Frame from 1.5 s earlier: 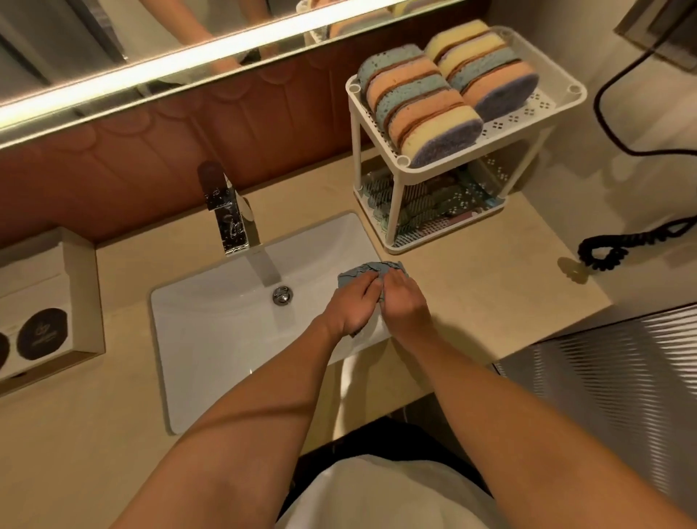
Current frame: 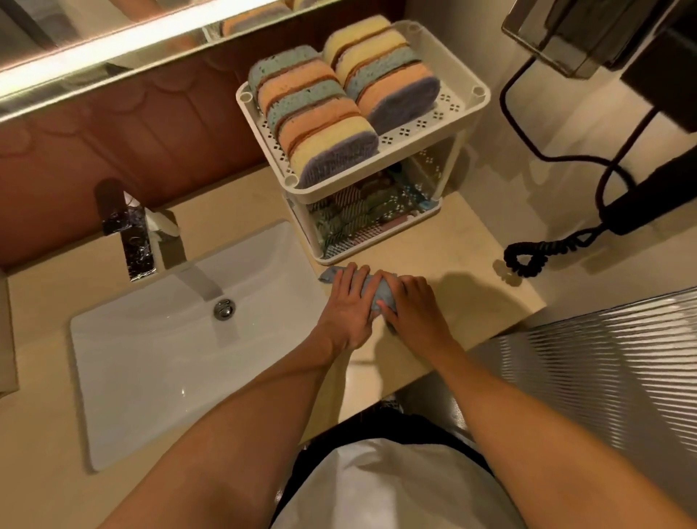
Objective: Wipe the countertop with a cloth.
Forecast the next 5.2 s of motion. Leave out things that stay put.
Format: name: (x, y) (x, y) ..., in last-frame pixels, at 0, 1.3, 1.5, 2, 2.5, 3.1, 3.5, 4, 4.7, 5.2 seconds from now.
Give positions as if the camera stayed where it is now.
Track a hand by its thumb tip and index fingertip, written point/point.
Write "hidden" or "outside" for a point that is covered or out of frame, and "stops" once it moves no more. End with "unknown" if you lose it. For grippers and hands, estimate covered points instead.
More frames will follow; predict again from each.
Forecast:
blue-grey cloth: (371, 289) (476, 226) (484, 233) (499, 258) (500, 287) (440, 321) (359, 333) (280, 368) (180, 363) (165, 355)
left hand: (377, 312)/(371, 279) (479, 252)/(475, 222) (493, 263)/(481, 235) (489, 300)/(498, 259) (486, 330)/(500, 287) (421, 358)/(440, 320) (340, 378)/(358, 334) (281, 389)/(289, 367) (161, 360)/(159, 328) (132, 351)/(131, 316)
right hand: (380, 304)/(388, 275) (490, 251)/(499, 240) (494, 263)/(504, 248) (508, 297)/(518, 277) (503, 321)/(521, 297) (438, 356)/(454, 330) (372, 358)/(376, 339) (290, 380)/(299, 356) (169, 342)/(162, 331) (117, 293)/(114, 285)

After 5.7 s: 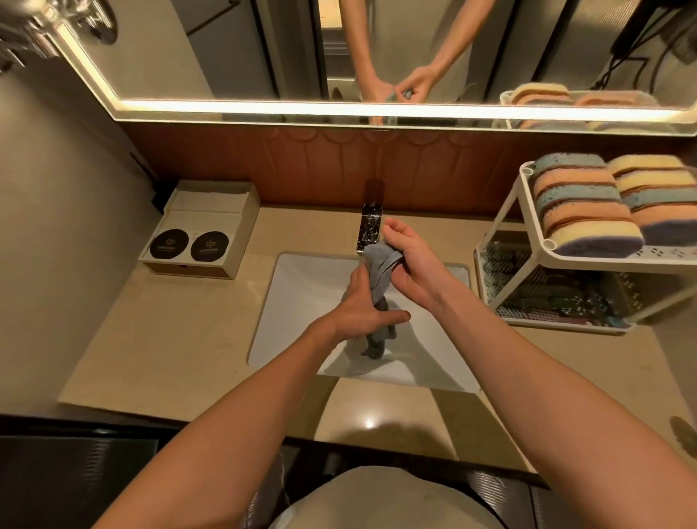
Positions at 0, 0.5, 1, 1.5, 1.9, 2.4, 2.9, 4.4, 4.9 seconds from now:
blue-grey cloth: (379, 288) (375, 291) (347, 292) (353, 254) (341, 278) (345, 281) (343, 261) (356, 262) (346, 262)
left hand: (405, 313)/(380, 259) (337, 254)/(350, 244) (324, 250)/(324, 225) (354, 276)/(355, 280) (350, 254)/(353, 240) (343, 245)/(349, 206) (346, 257)/(348, 227) (364, 264)/(362, 239) (351, 282)/(355, 276)
right hand: (380, 232)/(380, 226) (391, 239)/(386, 229) (353, 239)/(351, 252) (390, 208)/(380, 205) (377, 272)/(385, 266) (339, 247)/(349, 232) (358, 220)/(355, 209) (367, 241)/(359, 239) (367, 288)/(369, 225)

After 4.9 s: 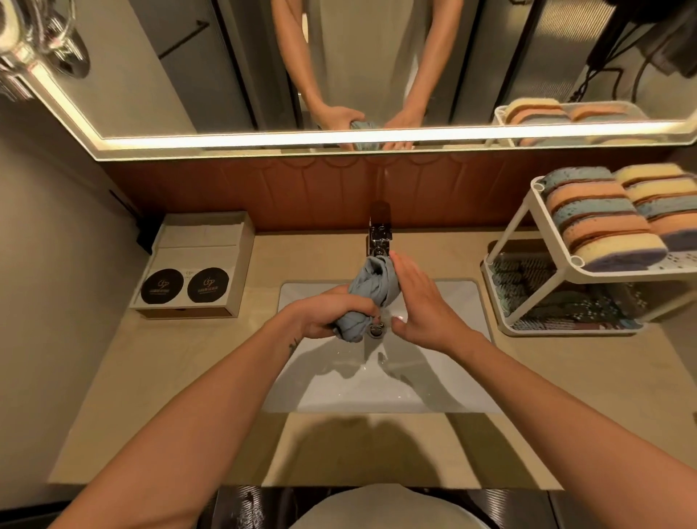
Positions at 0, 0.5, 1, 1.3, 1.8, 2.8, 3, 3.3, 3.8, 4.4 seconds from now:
blue-grey cloth: (369, 294) (373, 309) (361, 314) (370, 320) (377, 323) (380, 316) (378, 317) (378, 322) (377, 317) (384, 326)
left hand: (379, 316)/(381, 309) (368, 333)/(365, 298) (371, 334)/(370, 322) (377, 342)/(370, 338) (367, 325)/(373, 301) (378, 335)/(374, 329) (370, 328)/(371, 315) (367, 325)/(373, 307) (375, 339)/(374, 334) (373, 334)/(375, 326)
right hand: (392, 319)/(390, 254) (379, 323)/(381, 306) (376, 331)/(371, 281) (380, 331)/(383, 304) (382, 337)/(386, 325) (388, 323)/(389, 312) (386, 322)/(387, 321) (382, 336)/(384, 328) (381, 332)/(384, 290) (395, 330)/(391, 325)

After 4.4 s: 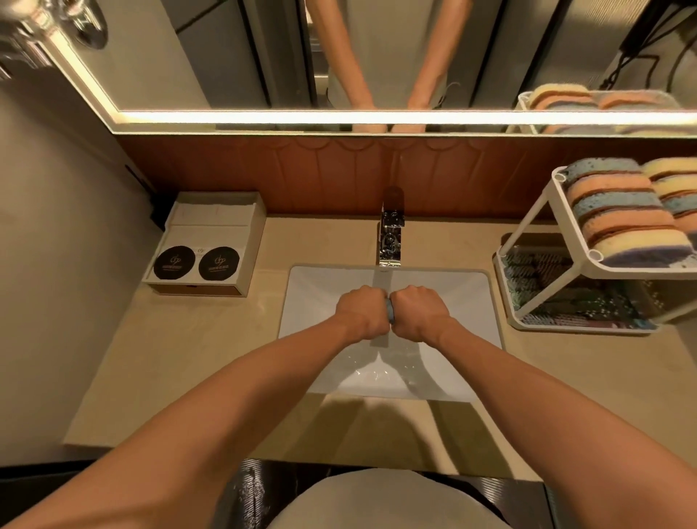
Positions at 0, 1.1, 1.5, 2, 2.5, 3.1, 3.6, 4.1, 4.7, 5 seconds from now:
blue-grey cloth: (390, 311) (376, 305) (373, 299) (368, 279) (376, 295) (376, 286) (370, 308) (360, 298) (364, 326) (353, 290)
left hand: (379, 319)/(381, 311) (396, 314)/(393, 301) (377, 280)/(383, 274) (347, 255)/(361, 267) (357, 258)/(362, 257) (336, 246)/(321, 235) (344, 260)/(361, 268) (363, 268)/(369, 278) (345, 263)/(356, 269) (325, 251)/(312, 253)
right hand: (401, 316)/(397, 311) (372, 284)/(372, 289) (375, 267)/(391, 276) (383, 264)/(387, 273) (379, 260)/(376, 291) (390, 265)/(379, 268) (378, 239)/(374, 247) (373, 258)/(361, 245) (360, 256)/(346, 270) (382, 254)/(376, 261)

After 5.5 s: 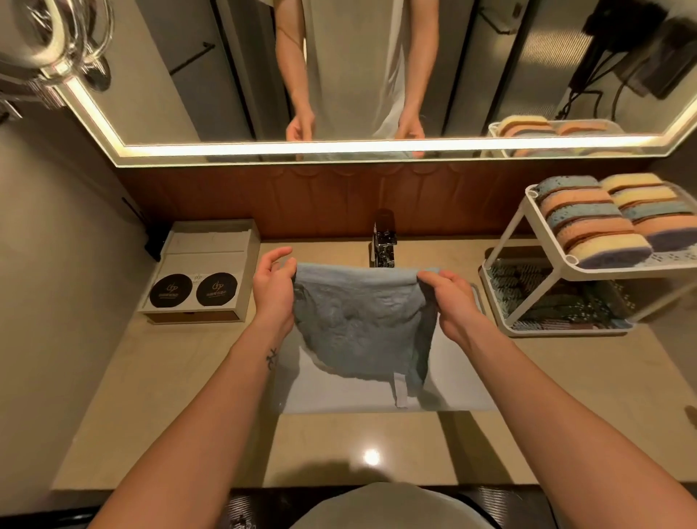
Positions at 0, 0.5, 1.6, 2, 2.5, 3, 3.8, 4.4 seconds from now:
blue-grey cloth: (364, 325) (361, 307) (362, 307) (367, 308) (377, 311) (393, 345) (384, 340) (396, 318)
left hand: (292, 262)/(292, 251) (278, 252)/(279, 240) (270, 259)/(269, 246) (293, 271)/(287, 257) (302, 275)/(298, 278) (386, 300)/(392, 305) (364, 291)/(350, 288) (358, 289)/(365, 294)
right hand: (419, 275)/(423, 276) (428, 268)/(431, 258) (432, 257)/(437, 250) (428, 268)/(428, 277) (439, 262)/(441, 270) (398, 293)/(389, 286) (401, 294)/(384, 289) (434, 284)/(422, 262)

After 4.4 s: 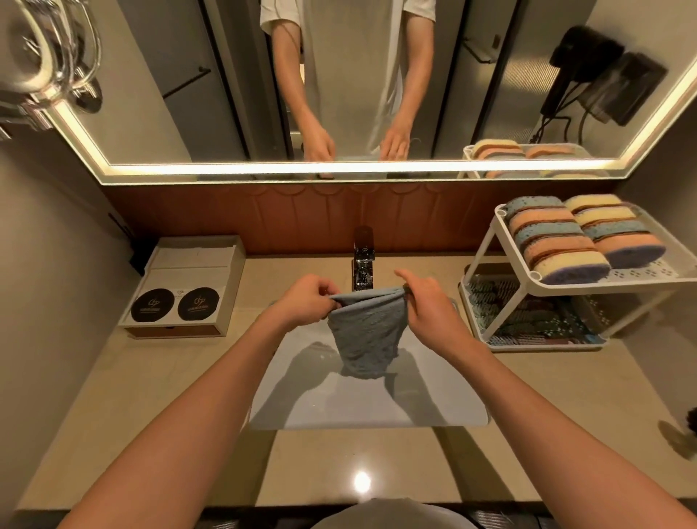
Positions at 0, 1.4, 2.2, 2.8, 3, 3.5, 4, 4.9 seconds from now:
blue-grey cloth: (367, 330) (370, 357) (355, 327) (354, 337) (340, 333) (334, 326) (437, 350) (590, 426)
left hand: (332, 303)/(339, 307) (355, 311)/(347, 306) (332, 314)/(338, 301) (343, 297)/(358, 312) (342, 310)/(352, 314) (301, 302)/(332, 299) (408, 316)/(407, 317) (569, 404)/(564, 382)
right hand: (403, 296)/(393, 276) (385, 307)/(402, 297) (365, 331)/(371, 297) (341, 305)/(347, 325) (349, 298)/(329, 310) (366, 289)/(359, 291) (473, 328)/(475, 320) (613, 420)/(609, 392)

